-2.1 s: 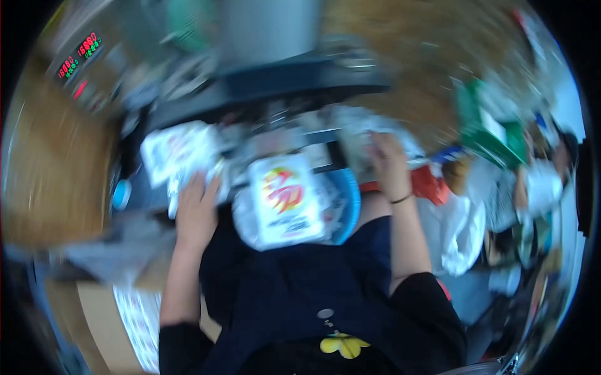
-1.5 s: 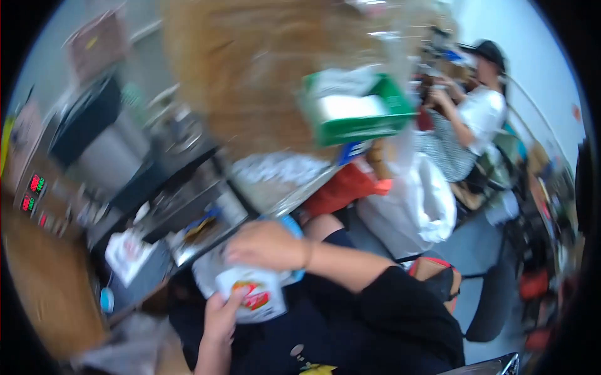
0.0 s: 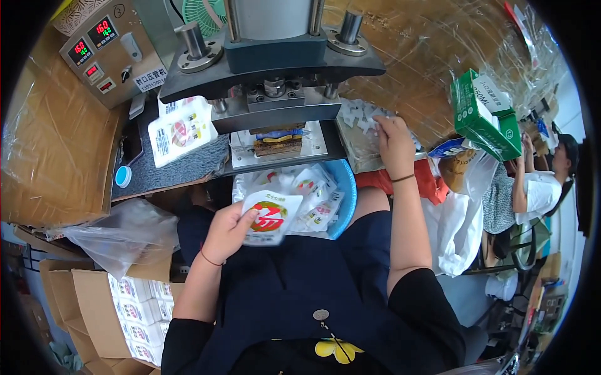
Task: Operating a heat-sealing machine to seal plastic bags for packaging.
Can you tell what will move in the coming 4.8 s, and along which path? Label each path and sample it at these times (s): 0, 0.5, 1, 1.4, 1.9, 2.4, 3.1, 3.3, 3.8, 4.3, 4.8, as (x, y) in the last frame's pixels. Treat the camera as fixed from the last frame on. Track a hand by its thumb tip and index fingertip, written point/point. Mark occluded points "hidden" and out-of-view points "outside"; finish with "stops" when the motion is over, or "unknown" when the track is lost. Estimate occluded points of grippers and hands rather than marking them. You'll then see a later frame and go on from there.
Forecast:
white printed pouch: (269, 217) (286, 207) (307, 226) (313, 221) (286, 183) (285, 185) hidden hidden hidden hidden hidden
white printed pouch: (182, 132) (182, 132) (182, 132) (182, 132) (182, 132) (187, 140) (302, 225) (300, 210) (285, 180) (285, 180) hidden
white printed pouch: hidden hidden hidden hidden hidden hidden (180, 132) (180, 132) (182, 130) (246, 194) (302, 216)
white plastic spout: hidden (343, 153) (316, 178) (321, 176) (281, 135) hidden hidden hidden hidden hidden hidden
white plastic spout: hidden hidden hidden hidden hidden (374, 129) (309, 176) (303, 158) hidden hidden hidden
white plastic spout: hidden hidden hidden hidden hidden hidden hidden hidden hidden (322, 164) (307, 168)
left hand: (256, 214)/(260, 212) (281, 214)/(279, 216) (291, 207)/(304, 217) (301, 211)/(309, 215) (277, 182)/(283, 173) (209, 168)/(203, 144) (299, 216)/(305, 221) (301, 215)/(308, 207) (201, 132)/(180, 117) (248, 196)/(247, 196) (302, 221)/(309, 214)
right hand: (381, 128)/(379, 118) (344, 162)/(340, 147) (313, 171)/(313, 169) (320, 167)/(318, 160) (360, 144)/(357, 133) (369, 134)/(371, 126) (315, 170)/(312, 168) (357, 133)/(353, 122) (360, 139)/(361, 127) (319, 167)/(318, 161) (340, 147)/(337, 137)

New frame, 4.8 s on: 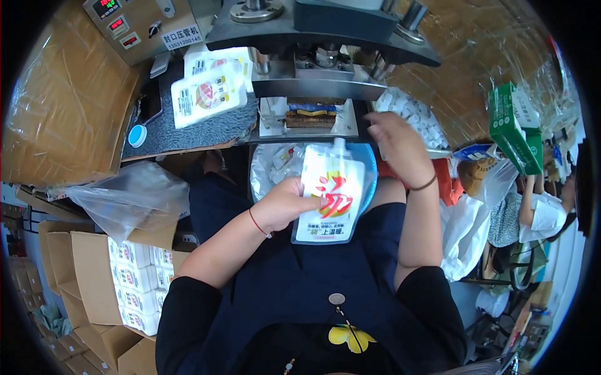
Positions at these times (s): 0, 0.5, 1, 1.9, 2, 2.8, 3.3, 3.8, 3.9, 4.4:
white printed pouch: (330, 195) (313, 154) (313, 154) hidden hidden hidden hidden hidden hidden hidden
white printed pouch: (208, 94) (205, 91) (271, 161) (314, 159) (304, 159) hidden hidden hidden hidden hidden
white printed pouch: hidden hidden (210, 93) (210, 93) (210, 93) (236, 139) (298, 171) (327, 189) (315, 164) (315, 144)
white plastic spout: hidden hidden hidden hidden hidden hidden (343, 149) (337, 143) (317, 112) hidden
left hand: (327, 200)/(334, 194) (242, 103)/(229, 95) (263, 166)/(265, 167) (298, 159)/(305, 148) (269, 136)/(259, 117) (230, 165)/(233, 138) (289, 182)/(284, 185) (324, 195)/(330, 184) (312, 167)/(318, 158) (237, 125)/(227, 101)
right hand: (375, 131)/(372, 120) (391, 130)/(400, 123) (357, 158)/(354, 158) (387, 127)/(389, 117) (382, 122)/(384, 107) (405, 123)/(407, 114) (347, 151)/(348, 147) (384, 122)/(383, 111) (395, 121)/(395, 110) (399, 123)/(397, 110)

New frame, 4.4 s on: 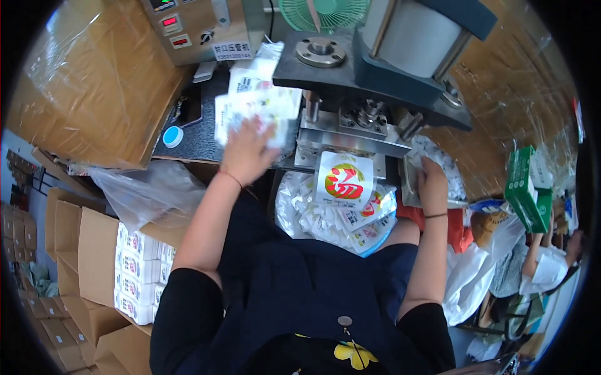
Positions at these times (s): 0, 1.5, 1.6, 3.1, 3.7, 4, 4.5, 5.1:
white printed pouch: (252, 120) (343, 194) (343, 195) hidden hidden hidden hidden hidden
white printed pouch: hidden (252, 113) (252, 113) (344, 193) (343, 193) hidden hidden hidden
white printed pouch: hidden hidden hidden (251, 116) (268, 160) (332, 212) (343, 198) (342, 191)
white printed pouch: hidden hidden hidden hidden (250, 116) (250, 116) (250, 116) (261, 154)
white plastic spout: hidden hidden hidden hidden (418, 174) (354, 180) (349, 151) hidden
left hand: (273, 148)/(267, 123) (339, 187)/(345, 179) (338, 184)/(343, 174) (342, 193)/(347, 187) (270, 175)/(274, 164) (327, 213)/(324, 214) (340, 199)/(347, 191) (270, 173)/(269, 148)
right hand: (423, 171)/(424, 157) (415, 176)/(414, 163) (415, 176)/(415, 163) (417, 173)/(418, 156) (417, 180)/(421, 182) (369, 181)/(365, 178) (422, 173)/(421, 163) (420, 175)/(420, 165)

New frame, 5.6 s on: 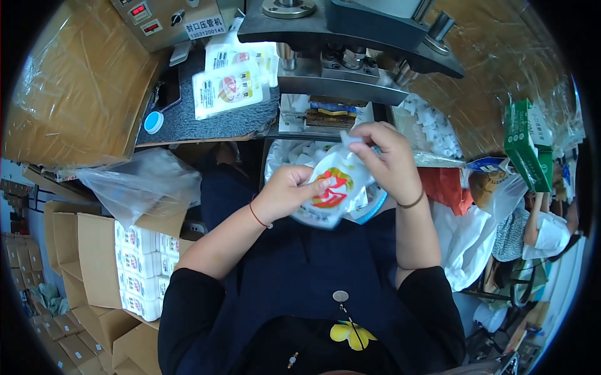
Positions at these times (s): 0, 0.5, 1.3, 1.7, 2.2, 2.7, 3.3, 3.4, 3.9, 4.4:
white printed pouch: (331, 186) (353, 199) (334, 158) hidden hidden hidden hidden hidden hidden hidden
white printed pouch: (228, 89) (228, 89) (247, 122) (326, 174) (337, 172) (336, 157) hidden hidden hidden hidden
white printed pouch: hidden hidden (228, 89) (228, 89) (228, 89) (229, 92) (335, 182) (342, 193) (333, 157) (333, 157)
white printed pouch: hidden hidden hidden hidden hidden hidden (228, 90) (228, 90) (228, 90) (242, 133)
white plastic spout: (349, 141) (374, 153) hidden hidden hidden hidden hidden hidden hidden hidden
white plastic spout: hidden hidden hidden (353, 130) (342, 118) hidden hidden hidden hidden hidden
white plastic spout: hidden hidden hidden hidden hidden hidden (352, 142) (367, 150) hidden hidden
left hand: (328, 186)/(327, 187) (350, 202)/(357, 201) (255, 137)/(252, 115) (317, 175)/(312, 174) (336, 172)/(343, 164) (251, 111)/(246, 92) (332, 183)/(333, 184) (337, 190)/(341, 190) (331, 149)/(337, 143) (244, 140)/(249, 126)
right hand: (358, 142)/(358, 139) (390, 146)/(387, 139) (424, 131)/(425, 118) (362, 137)/(360, 132) (408, 126)/(406, 113) (415, 127)/(416, 117) (363, 138)/(359, 137) (366, 143)/(363, 143) (411, 133)/(412, 124) (422, 130)/(422, 122)

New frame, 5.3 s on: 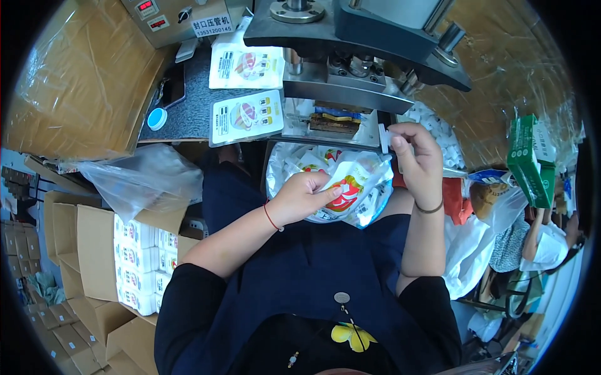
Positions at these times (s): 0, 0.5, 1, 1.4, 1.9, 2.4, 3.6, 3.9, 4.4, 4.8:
white printed pouch: (352, 186) (357, 196) (339, 177) (339, 164) (339, 164) hidden hidden hidden hidden hidden
white printed pouch: (246, 116) (246, 116) (246, 116) (242, 118) (308, 166) (345, 206) (336, 171) (336, 172) hidden hidden
white plastic spout: (385, 138) (375, 156) (349, 125) hidden hidden hidden hidden hidden hidden hidden
white plastic spout: hidden hidden hidden hidden (357, 152) (368, 163) hidden hidden hidden hidden
clear plastic bag of pouches: (324, 176) (324, 176) (324, 176) (324, 176) (324, 176) (324, 176) (324, 176) (324, 176) (324, 176) (319, 199)
left hand: (340, 192)/(338, 190) (350, 200)/(352, 202) (340, 180)/(347, 172) (291, 127)/(272, 107) (308, 176)/(300, 173) (350, 203)/(347, 205) (333, 155)/(338, 154) (284, 165)/(289, 166) (272, 174)/(268, 180) (295, 164)/(289, 171)
right hand: (384, 143)/(383, 136) (382, 152)/(380, 148) (423, 137)/(426, 126) (421, 139)/(422, 130) (364, 152)/(363, 145) (372, 157)/(372, 152) (363, 213)/(368, 211) (321, 191)/(322, 178) (354, 203)/(355, 192) (376, 182)/(371, 180)

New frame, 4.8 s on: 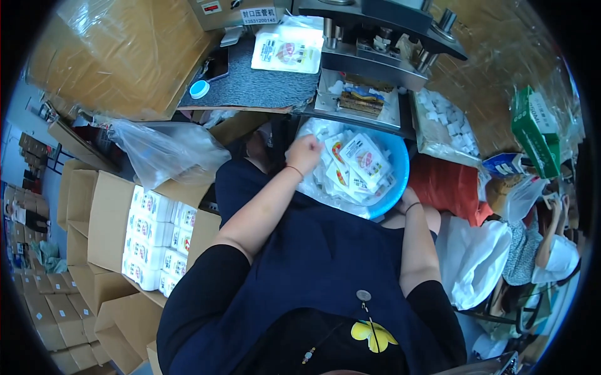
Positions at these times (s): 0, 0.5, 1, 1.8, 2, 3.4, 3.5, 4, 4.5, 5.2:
clear plastic bag of pouches: (344, 167) (326, 177) (305, 194) (347, 154) (352, 157) (340, 152) (340, 156) (339, 158) (346, 158) (328, 159)
left hand: (322, 148)/(316, 153) (331, 186)/(327, 188) (349, 156)/(352, 167) (365, 199)/(373, 162) (348, 183)/(347, 151) (343, 171)/(348, 178) (345, 177)/(349, 182) (345, 181)/(348, 173) (335, 189)/(325, 191) (346, 183)/(351, 181)
right hand: (396, 177)/(391, 176) (403, 175)/(388, 173) (421, 167)/(419, 165) (343, 213)/(346, 208) (361, 175)/(365, 162) (347, 184)/(348, 167) (355, 185)/(349, 163) (346, 195)/(342, 190) (374, 162)/(375, 164) (349, 189)/(354, 186)

